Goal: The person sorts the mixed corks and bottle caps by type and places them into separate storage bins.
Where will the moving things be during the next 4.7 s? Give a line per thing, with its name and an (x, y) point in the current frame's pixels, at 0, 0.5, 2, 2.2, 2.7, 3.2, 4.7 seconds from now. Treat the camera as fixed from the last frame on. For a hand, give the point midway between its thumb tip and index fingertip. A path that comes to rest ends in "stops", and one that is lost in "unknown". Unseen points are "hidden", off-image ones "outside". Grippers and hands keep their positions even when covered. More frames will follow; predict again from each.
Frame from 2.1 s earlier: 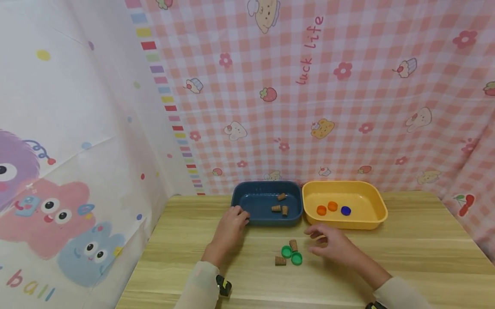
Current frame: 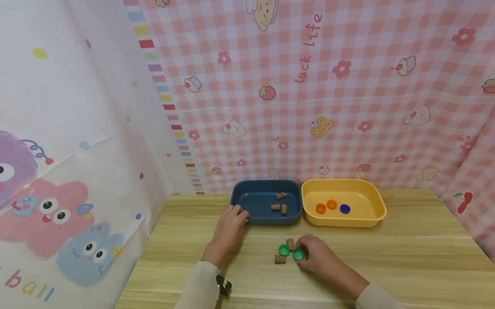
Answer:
green bottle cap: (299, 254) (301, 254) (316, 233) (320, 227) (324, 215) (329, 207) (338, 204)
right hand: (293, 252) (296, 251) (310, 229) (315, 224) (319, 213) (322, 205) (332, 205)

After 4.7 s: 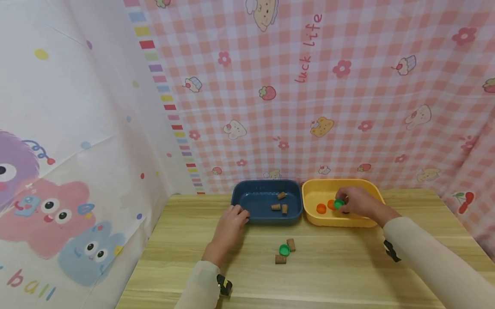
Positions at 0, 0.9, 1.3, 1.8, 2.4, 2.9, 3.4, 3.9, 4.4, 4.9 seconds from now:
green bottle cap: (338, 204) (331, 213) stops
right hand: (332, 204) (331, 205) (328, 201) (323, 204) (311, 219) (295, 233) (288, 242) (286, 243) (287, 241) (290, 236)

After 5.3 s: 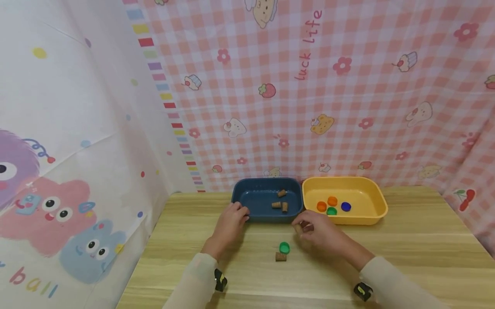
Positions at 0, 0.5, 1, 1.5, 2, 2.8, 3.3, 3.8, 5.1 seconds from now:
brown cork: (299, 229) (297, 211) (294, 196) (284, 188) (278, 185) (277, 188) (276, 192) (266, 197) (266, 197)
right hand: (293, 227) (293, 210) (290, 196) (280, 188) (274, 185) (273, 188) (274, 191) (273, 189) (283, 210)

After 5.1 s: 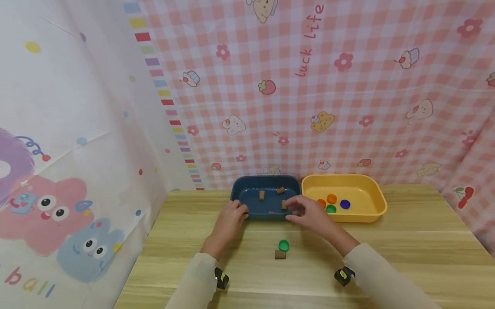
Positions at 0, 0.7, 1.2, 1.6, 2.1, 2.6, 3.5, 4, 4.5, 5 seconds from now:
green bottle cap: (284, 245) (284, 245) (284, 245) (284, 246) (286, 247) (288, 246) (295, 234) (307, 221) (328, 208) (347, 201)
right hand: (283, 208) (284, 233) (281, 242) (280, 244) (280, 243) (282, 243) (289, 231) (301, 219) (320, 208) (339, 198)

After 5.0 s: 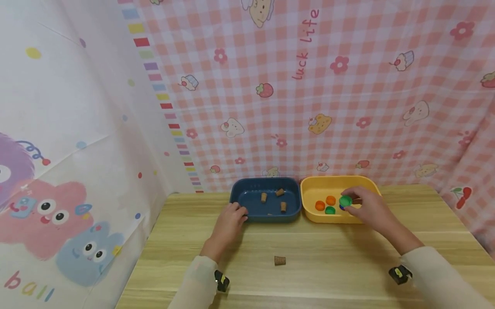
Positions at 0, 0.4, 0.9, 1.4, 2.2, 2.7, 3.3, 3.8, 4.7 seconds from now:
green bottle cap: (345, 202) (355, 196) (356, 194) (357, 194) (356, 195) (351, 200) stops
right hand: (338, 199) (346, 195) (346, 193) (348, 193) (348, 194) (346, 193) (342, 196) (328, 210) (286, 246)

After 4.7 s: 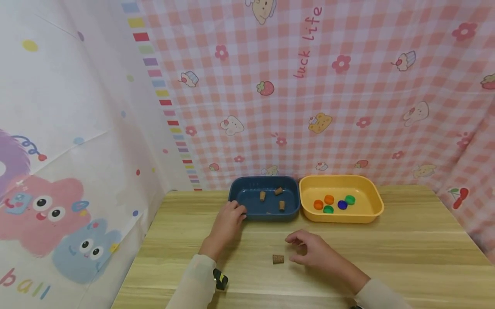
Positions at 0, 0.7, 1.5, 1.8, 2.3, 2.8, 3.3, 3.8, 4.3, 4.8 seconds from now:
brown cork: (278, 259) (278, 259) (279, 255) (280, 246) (286, 225) (284, 206) (286, 196) (282, 194) (281, 195) (276, 197)
right hand: (285, 245) (273, 258) (275, 250) (277, 243) (282, 224) (281, 206) (283, 195) (280, 193) (278, 194) (272, 195)

